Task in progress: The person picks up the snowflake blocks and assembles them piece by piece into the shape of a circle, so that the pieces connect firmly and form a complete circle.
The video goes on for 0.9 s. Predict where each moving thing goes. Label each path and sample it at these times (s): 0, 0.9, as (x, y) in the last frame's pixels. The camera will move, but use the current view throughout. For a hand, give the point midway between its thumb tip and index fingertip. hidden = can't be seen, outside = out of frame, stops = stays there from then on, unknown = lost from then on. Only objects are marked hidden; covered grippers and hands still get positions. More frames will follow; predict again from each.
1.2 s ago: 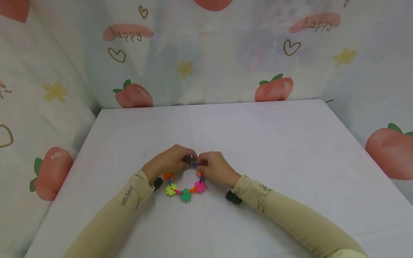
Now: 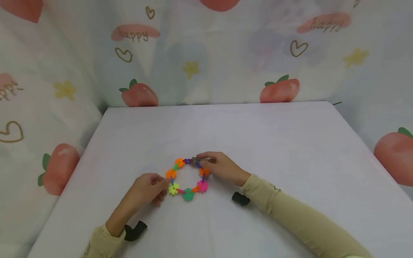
colorful snowflake block ring: (188, 179) (193, 171)
left hand: (177, 184) (185, 168)

